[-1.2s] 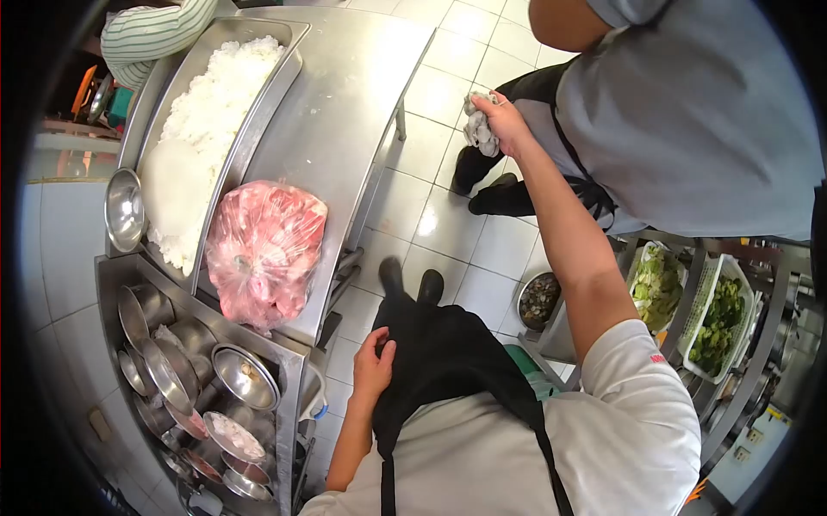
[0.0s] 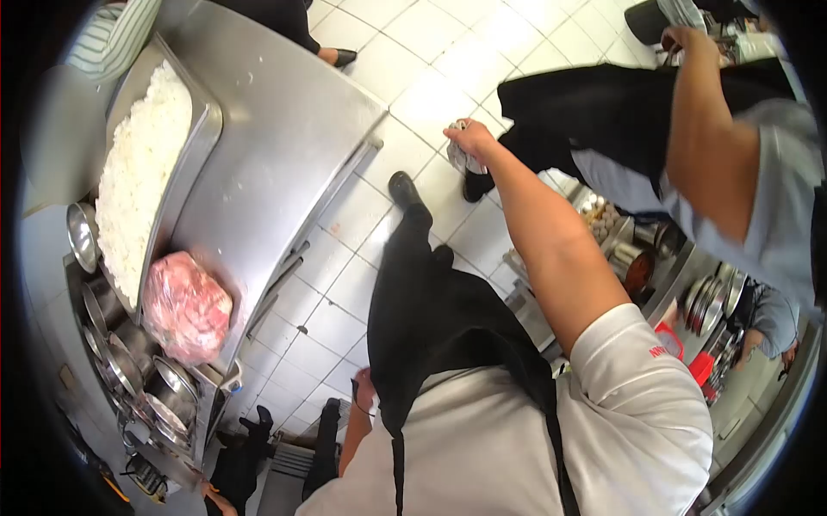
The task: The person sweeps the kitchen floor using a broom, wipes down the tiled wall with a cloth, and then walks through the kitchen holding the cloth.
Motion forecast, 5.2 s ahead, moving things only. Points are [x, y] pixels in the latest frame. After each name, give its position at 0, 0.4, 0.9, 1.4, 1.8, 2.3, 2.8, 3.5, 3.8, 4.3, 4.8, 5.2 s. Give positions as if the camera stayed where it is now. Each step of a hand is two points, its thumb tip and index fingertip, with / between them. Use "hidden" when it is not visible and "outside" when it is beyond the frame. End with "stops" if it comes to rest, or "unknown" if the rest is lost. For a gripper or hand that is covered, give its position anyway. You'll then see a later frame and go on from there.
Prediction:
crumpled grey-white cloth: [463, 152] [456, 65] outside outside outside outside outside hidden hidden hidden hidden hidden
left hand: [371, 370]/[374, 366] [359, 242]/[362, 240] [380, 59]/[385, 66] outside outside outside outside unknown
right hand: [444, 132]/[453, 128] [445, 57]/[455, 55] outside outside outside outside outside unknown

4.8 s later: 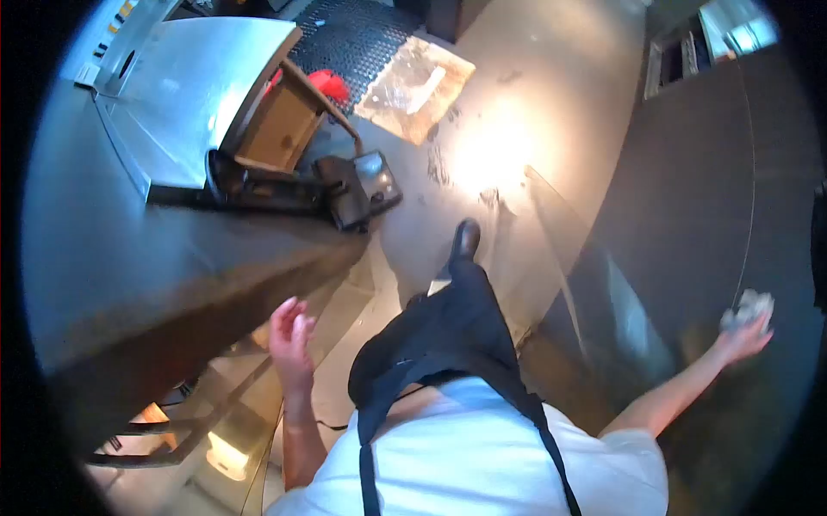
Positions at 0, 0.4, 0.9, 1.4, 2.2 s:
crumpled grey-white cloth: [747, 310] [496, 74] outside outside outside
left hand: [300, 323]/[290, 304] [302, 79]/[300, 74] outside outside outside
right hand: [765, 311]/[769, 321] [492, 64]/[488, 65] outside outside outside

